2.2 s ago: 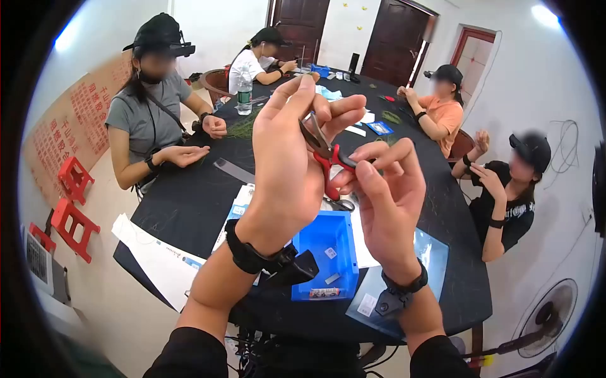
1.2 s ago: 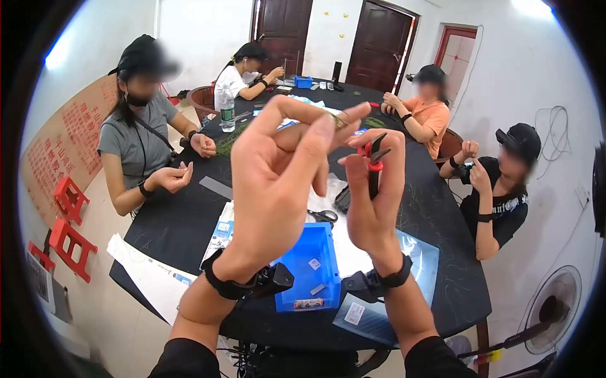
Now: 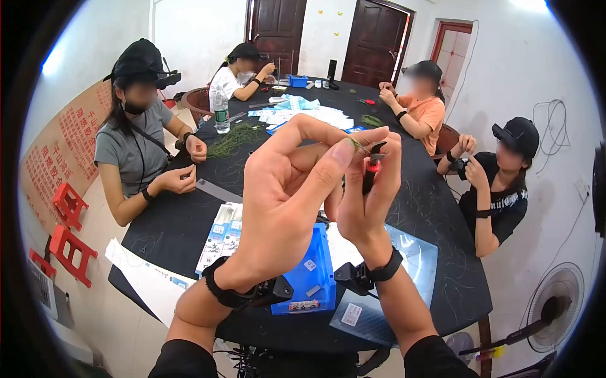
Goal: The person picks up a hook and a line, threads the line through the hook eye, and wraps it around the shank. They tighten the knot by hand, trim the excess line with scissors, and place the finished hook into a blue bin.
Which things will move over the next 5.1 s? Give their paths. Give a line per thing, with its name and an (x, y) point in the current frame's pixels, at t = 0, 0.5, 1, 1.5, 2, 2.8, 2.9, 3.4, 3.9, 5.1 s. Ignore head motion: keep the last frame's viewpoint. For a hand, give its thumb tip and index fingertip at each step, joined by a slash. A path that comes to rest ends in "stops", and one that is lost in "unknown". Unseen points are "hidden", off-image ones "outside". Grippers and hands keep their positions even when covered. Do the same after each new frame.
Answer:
red-handled pliers: (373, 163) (374, 164) (374, 167) (381, 159) (380, 155) (429, 152) (425, 151) (437, 150) (430, 134) (402, 158)
fishing hook with green line: (357, 145) (361, 146) (359, 147) (353, 147) (367, 162) (368, 153) (368, 151) (381, 161) (379, 165) (349, 143)
left hand: (340, 147)/(345, 146) (348, 150)/(349, 151) (348, 147)/(349, 152) (339, 152)/(340, 148) (351, 169)/(351, 167) (358, 154)/(356, 160) (358, 152)/(356, 158) (370, 166)/(366, 165) (359, 169)/(361, 164) (338, 155)/(342, 141)
right hand: (355, 150)/(361, 148) (350, 156)/(361, 142) (358, 151)/(362, 151) (367, 154)/(370, 161) (369, 160)/(376, 154) (393, 158)/(399, 149) (383, 166)/(394, 152) (395, 161)/(405, 152) (394, 164)/(397, 153) (383, 153)/(397, 143)

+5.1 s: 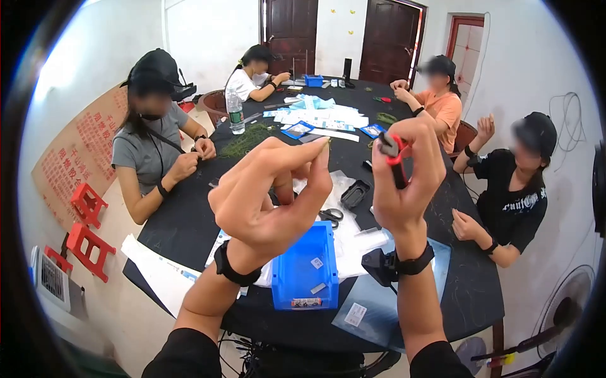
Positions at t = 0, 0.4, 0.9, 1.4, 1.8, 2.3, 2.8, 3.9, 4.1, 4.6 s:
red-handled pliers: (394, 155) (369, 163) (369, 162) (371, 163) (366, 154) (368, 153) (368, 150) (360, 156) (361, 155) (364, 149)
fishing hook with green line: (329, 141) (335, 150) (336, 146) (342, 150) (338, 135) (341, 134) (343, 138) (331, 130) stops
left hand: (320, 153)/(318, 140) (316, 159)/(314, 154) (316, 155)/(316, 152) (321, 158)/(321, 153) (326, 148)/(324, 133) (322, 151)/(326, 139) (329, 154)/(333, 146) (328, 137)/(332, 118) (329, 138)/(334, 127) (321, 140)/(323, 130)
right hand: (374, 150)/(387, 139) (350, 156)/(376, 144) (360, 155)/(376, 144) (371, 157)/(378, 144) (359, 162)/(368, 145) (360, 157)/(368, 144) (362, 156)/(369, 148) (350, 164)/(359, 162) (348, 164)/(359, 162) (349, 156)/(359, 156)

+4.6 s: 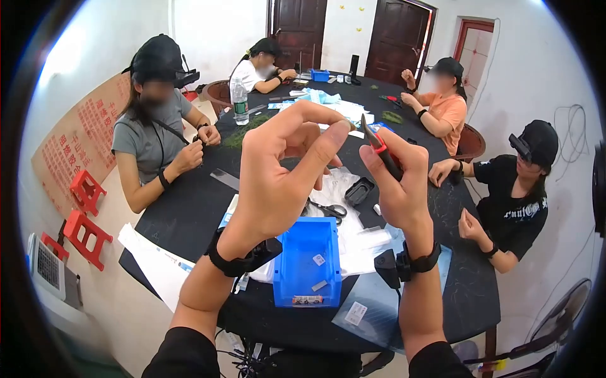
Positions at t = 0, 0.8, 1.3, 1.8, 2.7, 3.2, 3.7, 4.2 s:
red-handled pliers: (379, 146) (372, 145) (368, 145) (361, 146) (357, 184) (344, 200) hidden hidden
fishing hook with green line: (350, 125) (354, 130) (344, 123) (334, 126) (318, 123) (311, 125) (297, 121) hidden
left hand: (340, 133)/(340, 124) (340, 140)/(342, 120) (334, 138)/(335, 125) (326, 140)/(319, 142) (312, 135)/(306, 136) (304, 139)/(299, 136) (292, 151)/(288, 151) (282, 133)/(280, 142)
right hand: (364, 153)/(372, 153) (360, 153)/(366, 153) (358, 153)/(368, 158) (351, 155)/(364, 160) (359, 193)/(365, 182) (348, 210)/(359, 188) (339, 216)/(348, 206) (331, 210)/(335, 197)

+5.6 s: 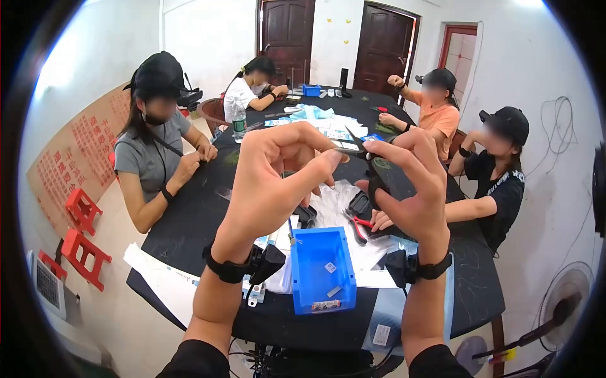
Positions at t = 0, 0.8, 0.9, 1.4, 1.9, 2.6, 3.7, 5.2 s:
black scissors: (369, 164) (361, 164) (360, 164) (358, 162) (357, 162) (356, 161) (380, 170) (402, 153)
fishing hook with green line: (340, 152) (343, 156) (343, 156) (341, 153) (339, 152) (338, 148) (329, 131) (359, 169)
left hand: (333, 155)/(334, 158) (336, 162)/(335, 159) (335, 161)/(334, 158) (333, 157)/(334, 157) (333, 156)/(334, 156) (330, 154)/(331, 155) (316, 131)/(325, 140) (351, 171)/(348, 159)
right hand: (370, 183)/(369, 145) (364, 190)/(361, 145) (361, 191)/(360, 146) (357, 188)/(357, 145) (357, 184)/(356, 142) (354, 185)/(353, 142) (345, 190)/(363, 155) (359, 172)/(379, 138)

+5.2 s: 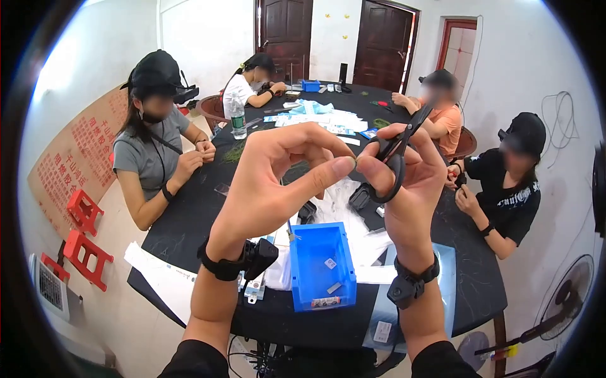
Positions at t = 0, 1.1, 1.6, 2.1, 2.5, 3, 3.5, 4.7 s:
black scissors: (400, 146) (409, 143) (394, 144) (378, 166) (374, 174) (377, 177) (371, 179) (364, 190)
fishing hook with green line: (355, 162) (368, 164) (353, 151) (350, 146) (344, 149) (352, 154) (356, 168) (348, 177)
left hand: (346, 164)/(343, 152) (362, 171)/(360, 162) (350, 162)/(346, 155) (345, 153)/(339, 151) (340, 156)/(344, 153) (343, 165)/(335, 161) (348, 177)/(337, 172) (338, 190)/(338, 178)
right hand: (355, 165)/(376, 130) (370, 158)/(388, 126) (391, 172)/(377, 141) (399, 200)/(354, 168) (424, 195)/(343, 163) (416, 206)/(355, 190) (374, 220)/(355, 173) (359, 231)/(348, 183)

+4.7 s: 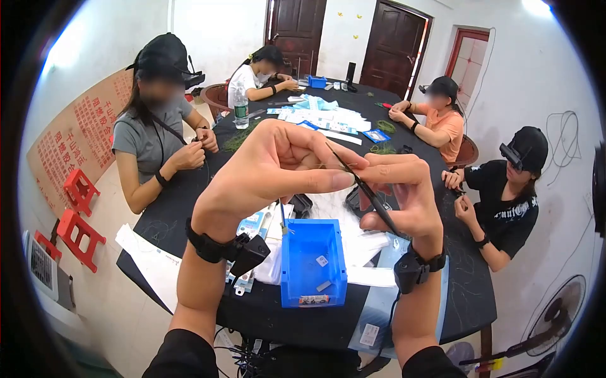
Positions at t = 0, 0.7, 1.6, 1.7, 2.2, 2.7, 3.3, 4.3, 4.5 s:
black scissors: (364, 187) (358, 189) (359, 188) (364, 182) (349, 201) (335, 208) (330, 206) stops
fishing hook with green line: (348, 172) (344, 174) (342, 173) (341, 170) (311, 145) (298, 129) (288, 124) (324, 113) (317, 117)
left hand: (336, 184)/(338, 172) (331, 189)/(332, 172) (329, 187)/(328, 178) (330, 183)/(327, 175) (303, 161)/(302, 161) (276, 146)/(282, 146) (275, 138)/(284, 135) (313, 119)/(318, 120) (309, 125)/(312, 121)
right hand: (355, 229)/(347, 178) (350, 230)/(345, 182) (344, 219)/(345, 179) (345, 205)/(350, 167) (356, 208)/(364, 201) (344, 212)/(346, 209) (339, 191)/(335, 189) (291, 192)/(297, 165) (301, 187)/(306, 161)

